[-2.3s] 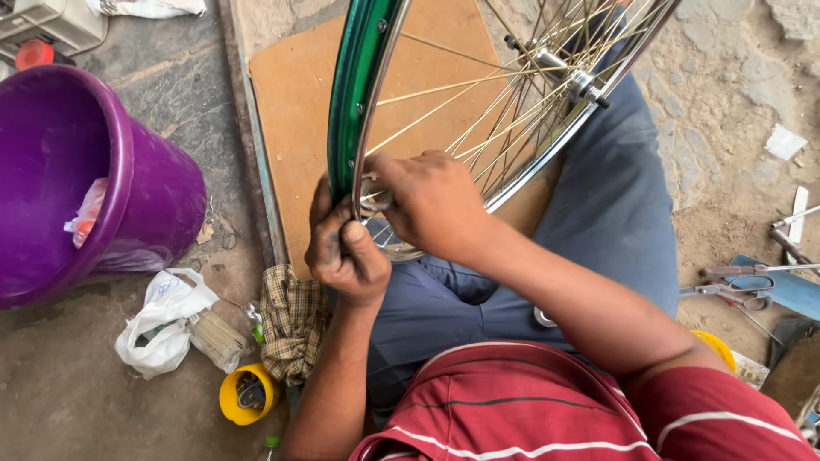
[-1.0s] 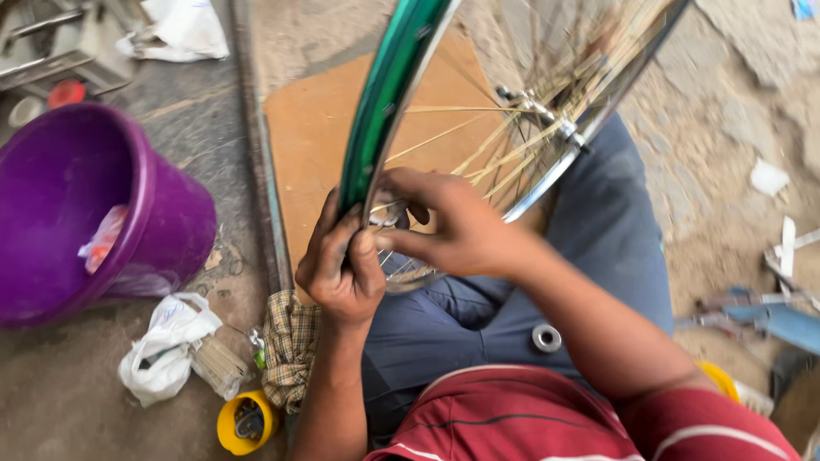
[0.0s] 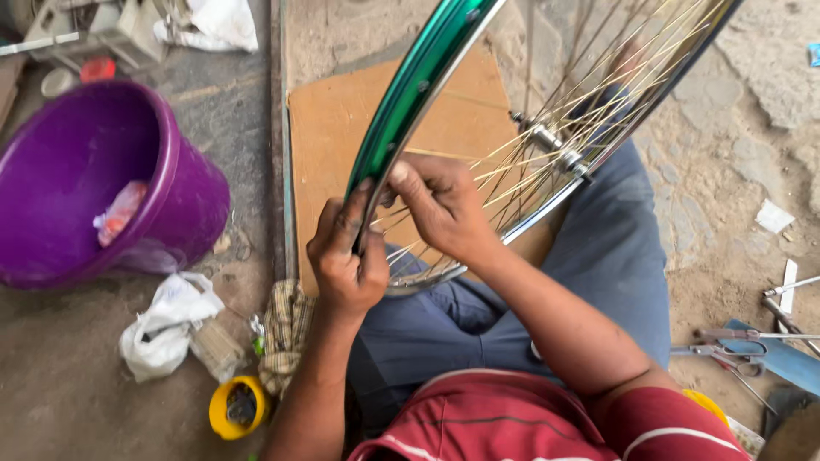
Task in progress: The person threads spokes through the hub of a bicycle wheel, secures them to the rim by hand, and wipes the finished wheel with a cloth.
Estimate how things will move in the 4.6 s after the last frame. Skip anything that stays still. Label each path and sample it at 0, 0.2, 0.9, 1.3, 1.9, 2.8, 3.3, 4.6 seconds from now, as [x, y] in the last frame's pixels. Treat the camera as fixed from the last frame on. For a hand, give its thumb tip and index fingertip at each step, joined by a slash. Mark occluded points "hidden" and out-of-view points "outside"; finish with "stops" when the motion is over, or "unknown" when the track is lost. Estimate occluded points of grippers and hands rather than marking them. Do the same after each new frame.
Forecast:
green-rimmed bicycle wheel: [538, 134] [538, 137] [541, 124] [542, 122] [550, 122] [550, 122] [552, 109] [573, 123]
round metal spoke wrench: [395, 190] [398, 192] [398, 187] [402, 187] [400, 188] [390, 185] [412, 187] [426, 198]
left hand: [367, 220]/[366, 179] [368, 225]/[363, 182] [368, 220]/[365, 176] [371, 215]/[370, 172] [365, 221]/[365, 176] [370, 217]/[365, 174] [385, 217]/[383, 172] [398, 231]/[398, 186]
right hand: [393, 173]/[387, 187] [378, 212]/[391, 168] [383, 206]/[380, 169] [393, 177]/[391, 161] [384, 204]/[382, 161] [372, 213]/[377, 183] [405, 171]/[427, 165] [427, 229]/[413, 202]

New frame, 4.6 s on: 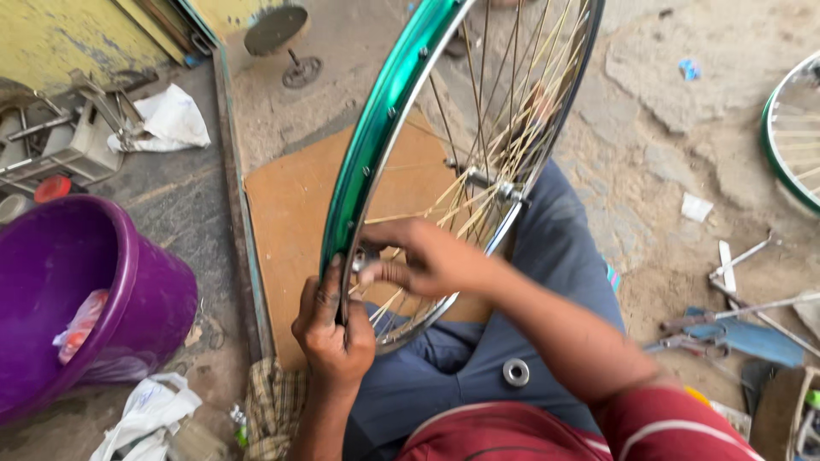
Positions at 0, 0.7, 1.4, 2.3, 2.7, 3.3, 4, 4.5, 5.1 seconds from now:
green-rimmed bicycle wheel: [477, 177] [478, 157] [469, 164] [465, 172] [462, 175] [462, 176] [466, 172] [465, 175] [478, 172]
round metal spoke wrench: [365, 260] [419, 237] [388, 245] [364, 258] [352, 255] [365, 257] [353, 257] [360, 259] [379, 253]
left hand: [346, 295]/[337, 253] [388, 298]/[375, 257] [370, 296]/[358, 247] [346, 294]/[334, 249] [345, 290]/[332, 247] [343, 287]/[337, 247] [341, 285]/[330, 248] [341, 293]/[327, 254] [371, 297]/[343, 267]
right hand: [369, 288]/[355, 266] [397, 230]/[415, 229] [382, 252]/[379, 232] [366, 284]/[351, 248] [367, 291]/[365, 256] [371, 248]/[360, 233] [357, 259]/[352, 237] [358, 268]/[355, 248] [387, 257]/[380, 243]

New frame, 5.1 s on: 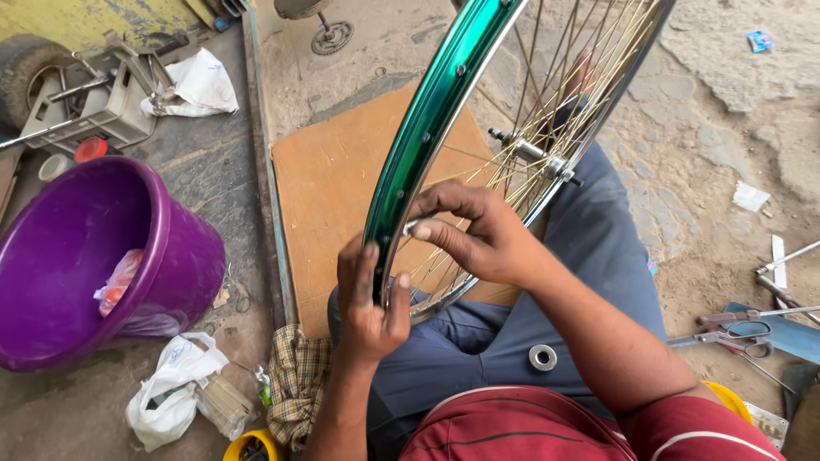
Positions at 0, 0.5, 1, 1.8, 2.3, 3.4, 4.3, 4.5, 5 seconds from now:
green-rimmed bicycle wheel: [523, 147] [524, 147] [534, 146] [544, 137] [549, 142] [558, 134] [502, 150] [497, 149] [505, 153]
round metal spoke wrench: [411, 228] [431, 221] [420, 228] [412, 230] [430, 221] [445, 233] [378, 219] [363, 217] [372, 224]
left hand: [399, 272]/[374, 239] [396, 275]/[390, 234] [389, 272]/[388, 223] [389, 266]/[388, 225] [396, 267]/[394, 227] [415, 272]/[419, 232] [360, 255]/[348, 216] [354, 255]/[340, 215] [358, 257]/[350, 218]
right hand: [419, 232]/[413, 217] [434, 231]/[432, 199] [411, 231]/[389, 205] [406, 254]/[405, 216] [436, 252]/[426, 221] [449, 238]/[463, 215] [356, 229]/[370, 205] [366, 229]/[376, 194] [368, 229]/[370, 207]

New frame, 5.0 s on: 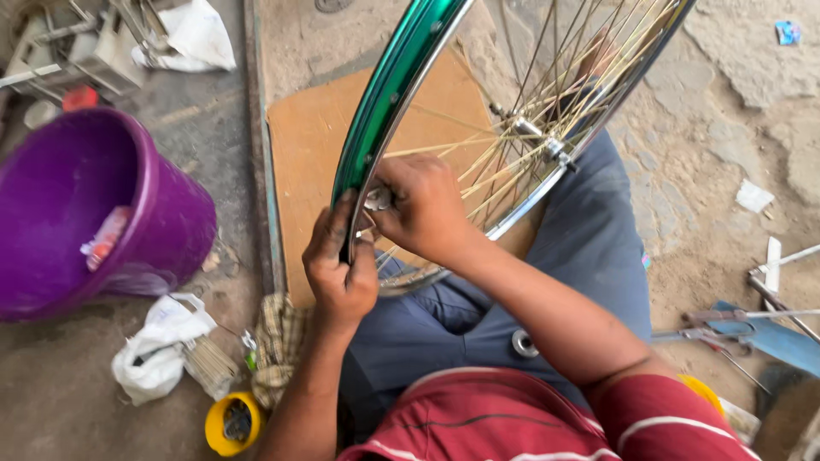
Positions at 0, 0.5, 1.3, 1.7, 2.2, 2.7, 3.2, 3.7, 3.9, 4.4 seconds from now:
green-rimmed bicycle wheel: [523, 128] [522, 126] [516, 113] [525, 145] [514, 139] [517, 137] [512, 132] [523, 129] stops
round metal spoke wrench: [378, 199] [382, 198] [427, 199] [377, 222] [390, 212] [393, 189] [402, 192] [384, 197] [371, 193] [384, 200]
left hand: [362, 232]/[354, 192] [365, 237]/[356, 192] [379, 243]/[357, 205] [361, 253]/[357, 208] [352, 254]/[355, 203] [366, 247]/[355, 196] [365, 231]/[339, 195] [361, 237]/[354, 193] [349, 230]/[345, 186] [364, 234]/[356, 190]
right hand: [373, 203]/[376, 181] [380, 205]/[390, 175] [426, 212]/[424, 162] [388, 215]/[380, 218] [368, 219]/[380, 181] [384, 186]/[400, 175] [395, 214]/[406, 167] [364, 202]/[369, 173] [384, 227]/[379, 180] [382, 210]/[377, 177]

